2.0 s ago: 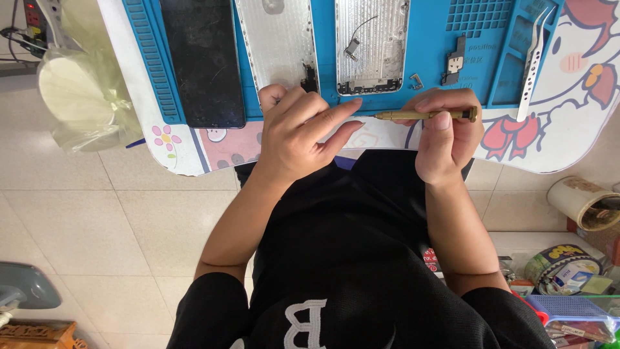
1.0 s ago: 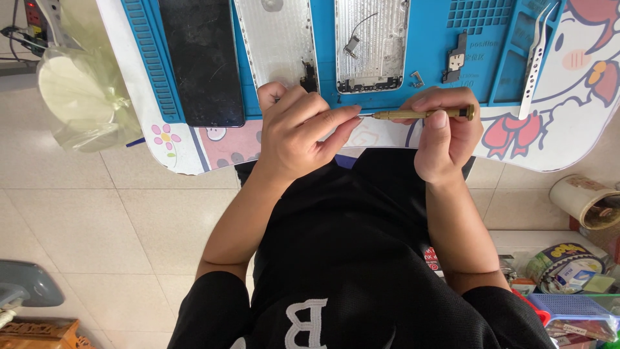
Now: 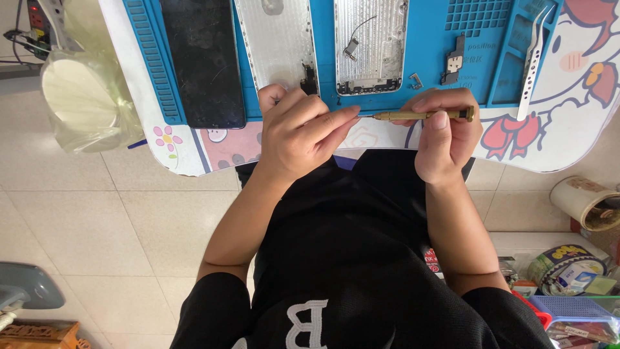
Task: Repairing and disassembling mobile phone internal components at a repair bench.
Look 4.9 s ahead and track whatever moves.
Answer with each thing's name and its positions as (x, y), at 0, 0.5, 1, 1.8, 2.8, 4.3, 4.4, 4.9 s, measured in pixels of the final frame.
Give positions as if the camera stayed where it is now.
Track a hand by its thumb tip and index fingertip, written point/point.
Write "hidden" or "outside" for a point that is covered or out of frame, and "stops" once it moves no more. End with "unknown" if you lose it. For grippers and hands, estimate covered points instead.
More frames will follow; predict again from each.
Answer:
gold precision screwdriver: (420, 115) (419, 115) (425, 109) (307, 107) (296, 112) (261, 115) (253, 114) hidden
left hand: (358, 119)/(356, 111) (358, 120)/(356, 110) (322, 120)/(320, 105) (276, 129)/(268, 112) (275, 127)/(267, 109) (275, 128)/(265, 124) stops
right hand: (441, 114)/(430, 104) (441, 113)/(430, 104) (433, 109)/(434, 103) (286, 106)/(295, 99) (268, 125)/(288, 99) (244, 122)/(251, 98) (239, 124)/(245, 95) (242, 129)/(271, 118)

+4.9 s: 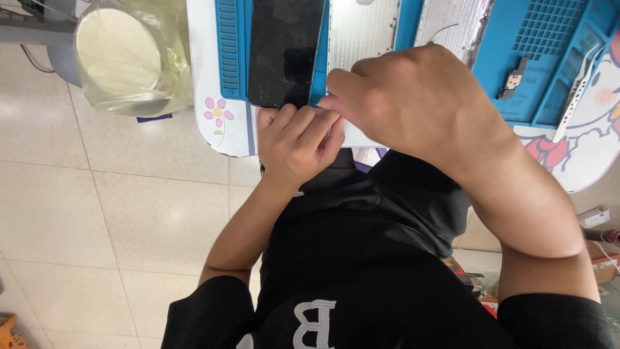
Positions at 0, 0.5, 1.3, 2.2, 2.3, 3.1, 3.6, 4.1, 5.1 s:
gold precision screwdriver: hidden hidden hidden hidden hidden (476, 119) (475, 117) (462, 115) (474, 120)
left hand: (340, 114)/(336, 111) (344, 115)/(339, 107) (342, 114)/(336, 110) (341, 112)/(340, 104) (342, 112)/(342, 100) (383, 114)/(389, 98) (398, 94)/(412, 83) (399, 97)/(412, 87) (421, 125)/(421, 112)
right hand: (333, 104)/(371, 96) (343, 96)/(377, 86) (344, 100)/(370, 87) (343, 88)/(371, 90) (347, 88)/(375, 90) (461, 114)/(470, 111) (481, 110)/(469, 111) (458, 108)/(454, 110) (480, 119)/(469, 113)

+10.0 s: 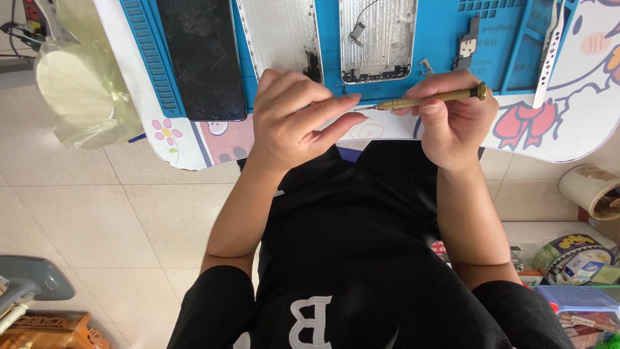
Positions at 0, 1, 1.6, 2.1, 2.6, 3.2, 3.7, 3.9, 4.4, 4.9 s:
gold precision screwdriver: (427, 100) (426, 99) (428, 98) (428, 97) (428, 97) (427, 97) (419, 101) (404, 104) (296, 89) (290, 93)
left hand: (366, 119)/(354, 101) (365, 122)/(353, 107) (362, 112)/(353, 102) (361, 112)/(352, 104) (365, 115)/(354, 97) (357, 107)/(348, 104) (281, 125)/(271, 106) (257, 136)/(252, 127) (259, 124)/(255, 113) (258, 120)/(253, 112)
right hand: (427, 101)/(423, 90) (425, 100)/(423, 90) (430, 99)/(424, 88) (427, 100)/(424, 87) (430, 98)/(425, 88) (427, 99)/(422, 91) (401, 111)/(419, 95) (383, 103)/(397, 89) (267, 88)/(280, 84) (253, 102)/(274, 86)

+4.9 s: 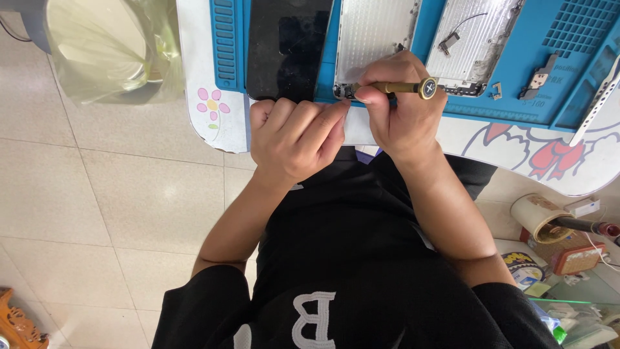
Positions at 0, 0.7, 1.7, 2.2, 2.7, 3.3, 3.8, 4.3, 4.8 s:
gold precision screwdriver: (392, 88) (381, 97) hidden hidden hidden hidden (477, 78) (471, 119) (465, 118)
left hand: (341, 109)/(344, 100) (342, 111)/(343, 101) (342, 120)/(339, 116) (341, 122)/(338, 116) (341, 120)/(337, 114) (342, 120)/(341, 112) (343, 114)/(344, 104) (360, 115)/(350, 90) (372, 114)/(360, 96)
right hand: (350, 89)/(371, 77) (342, 89)/(361, 81) (341, 121)/(376, 109) (371, 111)/(372, 105) (365, 116)/(384, 116) (339, 97)/(377, 94) (459, 85)/(461, 81) (469, 114)/(472, 115) (464, 113)/(470, 111)

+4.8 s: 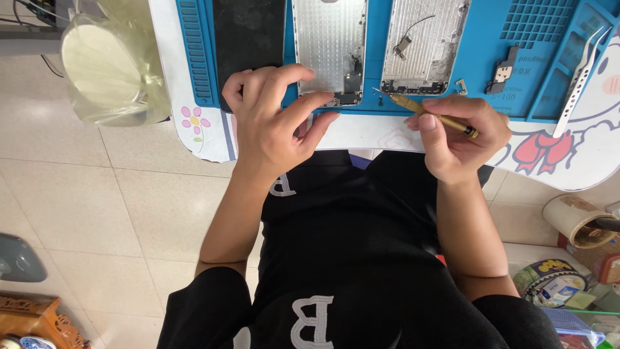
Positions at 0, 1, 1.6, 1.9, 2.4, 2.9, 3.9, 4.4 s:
gold precision screwdriver: (430, 114) (443, 108) (441, 108) (444, 119) (491, 122) (468, 113) stops
left hand: (341, 117)/(326, 101) (336, 103)/(326, 94) (351, 109)/(345, 102) (351, 107)/(345, 101) (354, 101)/(349, 95) (355, 100)/(352, 94) (413, 110)/(412, 92) (408, 104)/(407, 97)
right hand: (428, 109)/(436, 107) (440, 108)/(446, 105) (439, 105)/(444, 104) (433, 114)/(445, 111) (509, 125)/(491, 117) (471, 109)/(462, 106) (482, 116)/(468, 108) (476, 114)/(467, 106)

